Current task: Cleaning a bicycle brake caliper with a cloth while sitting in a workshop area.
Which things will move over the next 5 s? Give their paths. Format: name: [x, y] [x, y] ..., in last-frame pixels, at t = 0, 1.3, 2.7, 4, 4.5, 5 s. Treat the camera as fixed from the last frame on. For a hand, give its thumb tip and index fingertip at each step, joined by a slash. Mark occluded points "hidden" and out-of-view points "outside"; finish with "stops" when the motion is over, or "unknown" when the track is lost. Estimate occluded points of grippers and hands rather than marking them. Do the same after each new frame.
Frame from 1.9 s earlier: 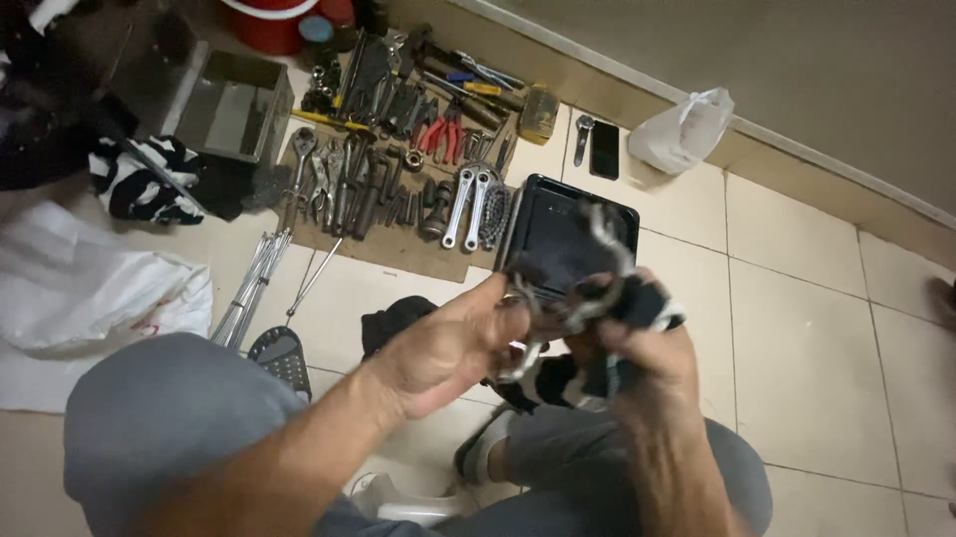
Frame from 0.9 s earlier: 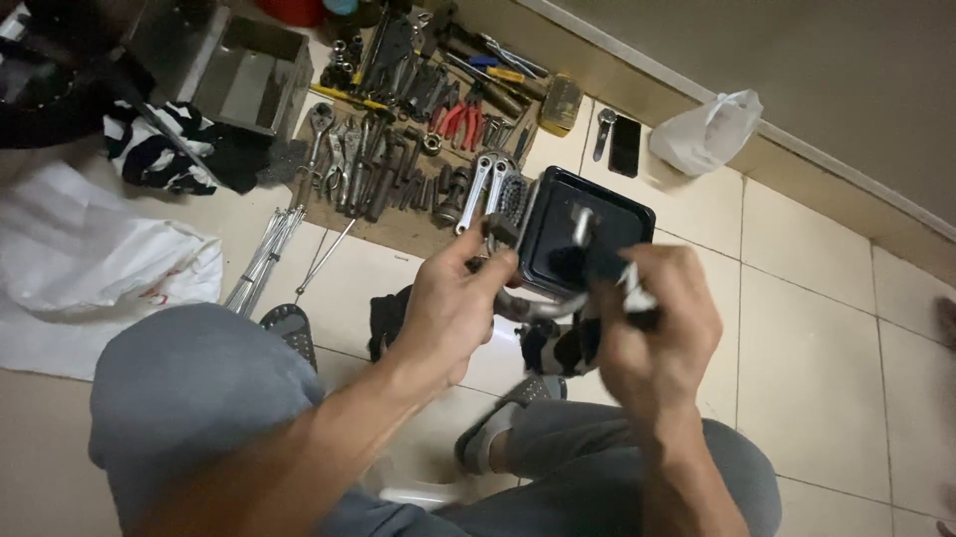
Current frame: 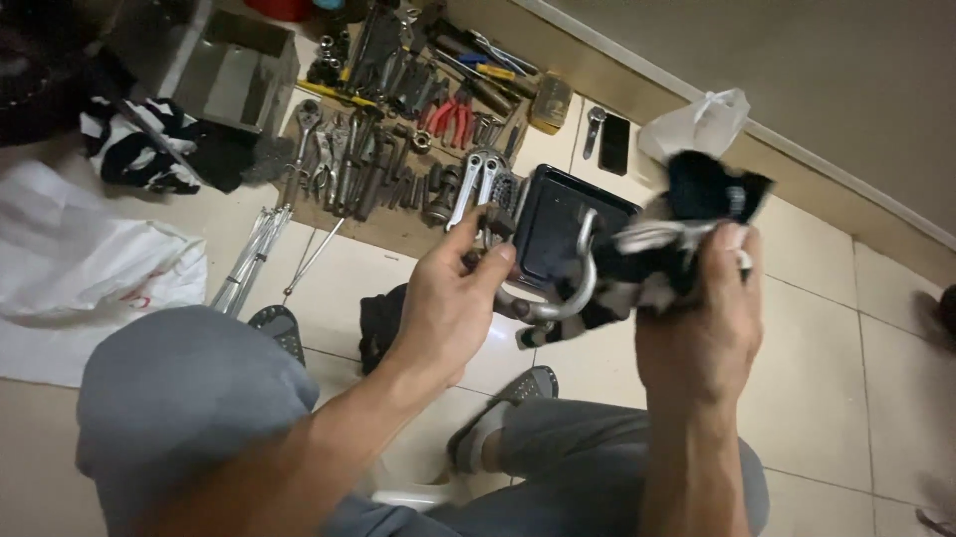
silver bicycle brake caliper: [535, 304] [538, 319] [532, 315] [547, 330] [545, 350] [556, 280]
black and white patterned cloth: [665, 254] [633, 260] [601, 286] [641, 285] [640, 296] [616, 325]
left hand: [501, 248]/[495, 213] [511, 259]/[508, 204] [503, 255]/[500, 200] [529, 264]/[531, 217] [530, 295]/[535, 268] [464, 192]/[511, 225]
right hand: [730, 211]/[700, 215] [617, 242]/[625, 228] [602, 261]/[619, 247] [629, 268]/[651, 256] [625, 282]/[643, 252] [661, 288]/[674, 250]

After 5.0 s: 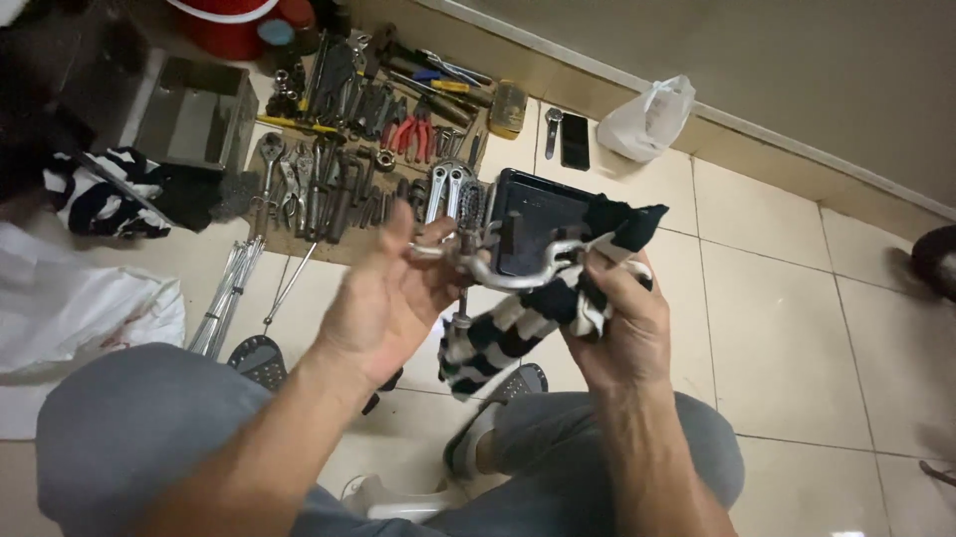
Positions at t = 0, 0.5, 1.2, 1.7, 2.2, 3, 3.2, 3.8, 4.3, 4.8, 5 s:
silver bicycle brake caliper: [493, 272] [477, 275] [452, 284] [457, 291] [453, 281] [426, 265] [422, 261] [413, 262] [406, 260] [398, 249] [401, 247]
black and white patterned cloth: [553, 306] [549, 298] [565, 278] [535, 297] [516, 301] [499, 296] [514, 298] [500, 300] [490, 299] [518, 289] [485, 303]
left hand: [393, 200]/[450, 227] [464, 250]/[467, 255] [471, 260]/[463, 264] [489, 275]/[452, 270] [468, 258]/[449, 262] [487, 267]/[411, 205] [471, 265]/[405, 204] [448, 257]/[425, 224] [450, 255]/[397, 211] [448, 245]/[371, 195] [451, 247]/[379, 193]
right hand: [588, 266]/[595, 230] [554, 253]/[565, 239] [560, 280]/[537, 215] [544, 236]/[542, 226] [508, 271]/[503, 258] [497, 261]/[495, 237] [512, 271]/[518, 256] [502, 281]/[503, 244] [506, 264]/[508, 234] [537, 240]/[557, 220] [500, 250]/[507, 231]

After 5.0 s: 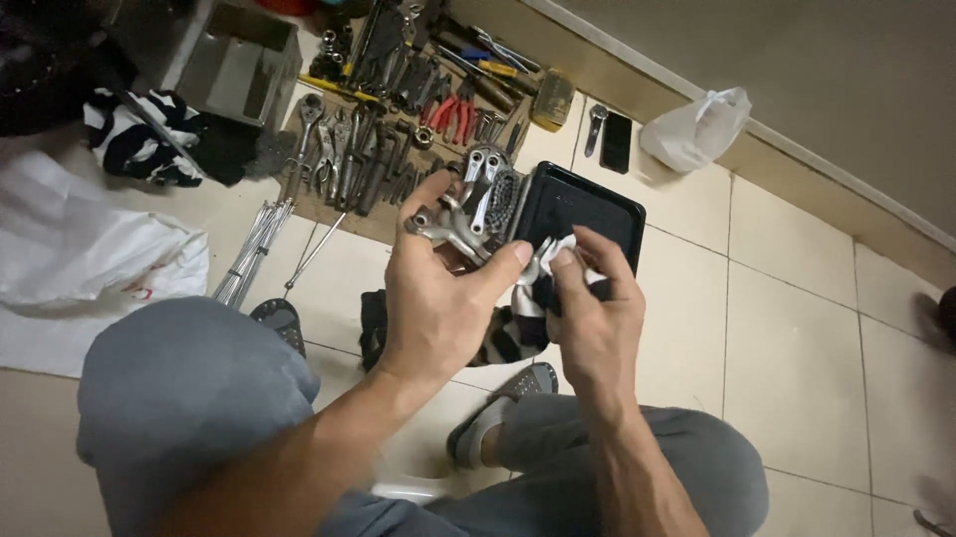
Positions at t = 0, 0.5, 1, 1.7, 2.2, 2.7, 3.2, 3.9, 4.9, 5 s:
silver bicycle brake caliper: [466, 239] [493, 257] [494, 256] [486, 249] [513, 274] [515, 274] [509, 256] [476, 270] [494, 296] [498, 294]
black and white patterned cloth: [535, 306] [569, 317] [579, 305] [571, 314] [569, 320] [564, 319] [553, 327] [533, 299] [545, 316] [543, 312]
left hand: [521, 247]/[448, 179] [548, 294]/[487, 192] [556, 300]/[500, 189] [528, 258]/[488, 191] [519, 250]/[505, 229] [512, 245]/[510, 247] [492, 209]/[504, 228] [497, 243]/[498, 232] [520, 266]/[518, 248] [518, 262]/[518, 248]
right hand: [561, 255]/[567, 235] [591, 260]/[567, 261] [604, 262]/[604, 269] [597, 273]/[599, 249] [585, 275]/[608, 224] [573, 272]/[597, 226] [572, 270]/[585, 237] [528, 306]/[526, 266] [526, 310]/[526, 292] [518, 299]/[521, 291]

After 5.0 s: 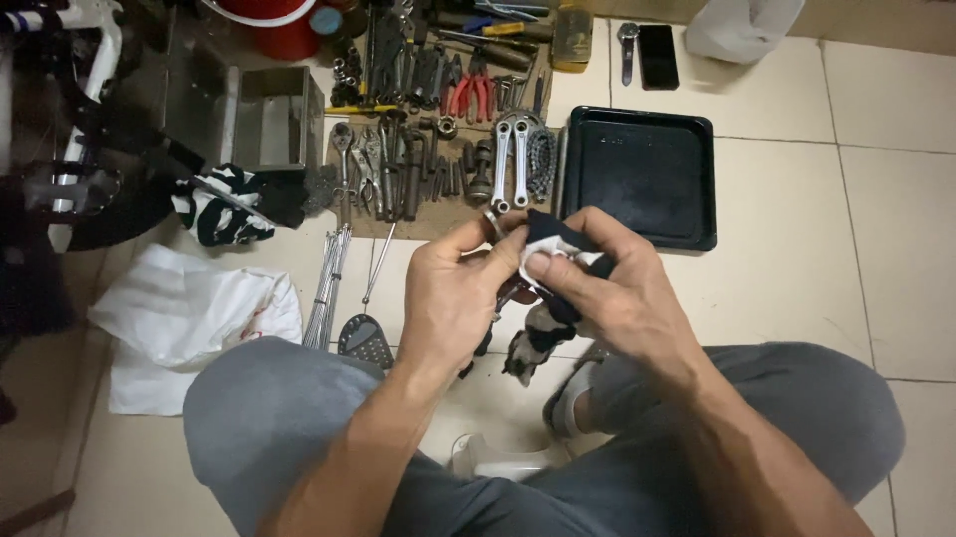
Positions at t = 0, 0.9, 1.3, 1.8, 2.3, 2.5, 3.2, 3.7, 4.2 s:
silver bicycle brake caliper: [508, 268] [532, 251] [522, 235] [547, 259] [544, 256] [535, 259] [537, 284] stops
black and white patterned cloth: [553, 276] [560, 283] [580, 258] [597, 227] [606, 229] [594, 237] [594, 294] [582, 327] [578, 301]
left hand: [517, 231]/[518, 216] [526, 221]/[515, 201] [514, 225]/[528, 258] [578, 269]/[570, 288] [570, 271]/[569, 280] [552, 258]/[557, 273] [541, 260]/[537, 282] [532, 261]/[529, 280] [541, 259]/[542, 282]
right hand: [521, 269]/[527, 260] [551, 258]/[555, 252] [574, 232]/[589, 200] [580, 213]/[612, 196] [585, 207]/[609, 198] [588, 226]/[609, 199] [605, 271]/[593, 256] [562, 289]/[568, 277] [556, 267]/[561, 267]

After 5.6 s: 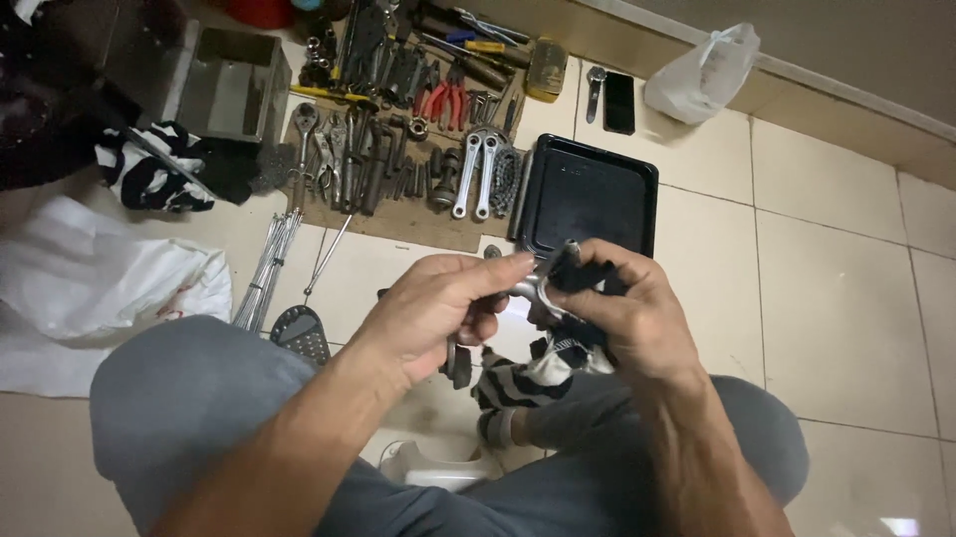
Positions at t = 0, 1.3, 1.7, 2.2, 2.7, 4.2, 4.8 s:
silver bicycle brake caliper: [529, 291] [523, 270] [512, 261] [522, 284] [527, 292] [494, 207] [528, 228]
black and white patterned cloth: [553, 355] [550, 300] [547, 328] [556, 320] [560, 353] [572, 305] [582, 299]
left hand: [527, 255]/[509, 292] [538, 245]/[518, 282] [503, 233]/[489, 271] [523, 258]/[502, 285] [528, 265]/[509, 292] [538, 272]/[428, 185] [549, 316]/[459, 214]
right hand: [537, 304]/[551, 284] [529, 257]/[535, 267] [564, 251]/[556, 242] [536, 273]/[546, 273] [539, 292]/[539, 293] [552, 263]/[547, 233] [554, 288]/[547, 245]

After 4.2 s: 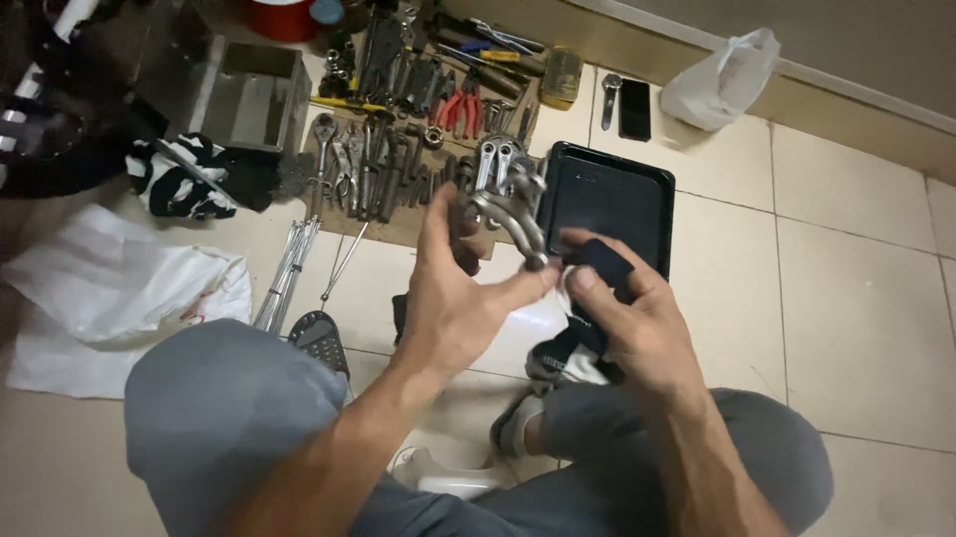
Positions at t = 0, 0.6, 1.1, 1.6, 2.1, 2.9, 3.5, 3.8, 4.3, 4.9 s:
silver bicycle brake caliper: [508, 216] [542, 236] [543, 225] [547, 244] [546, 253] [547, 264] [527, 247] [515, 237] [552, 248] [554, 237]
black and white patterned cloth: [586, 313] [595, 307] [561, 341] [591, 289] [578, 338] [594, 317] [582, 318] [562, 289] [572, 273] [558, 295]
left hand: [551, 280]/[443, 195] [562, 324]/[473, 223] [537, 285]/[468, 193] [527, 298]/[486, 209] [561, 296]/[508, 233] [494, 228]/[519, 309] [474, 211]/[489, 270] [482, 219]/[492, 258] [529, 241]/[517, 258] [526, 225]/[514, 239]
right hand: [565, 271]/[560, 241] [567, 297]/[560, 253] [595, 271]/[589, 227] [539, 304]/[601, 239] [559, 304]/[600, 268] [557, 317]/[592, 275] [569, 322]/[588, 257] [579, 299]/[594, 270] [574, 272]/[581, 245] [573, 272]/[543, 265]

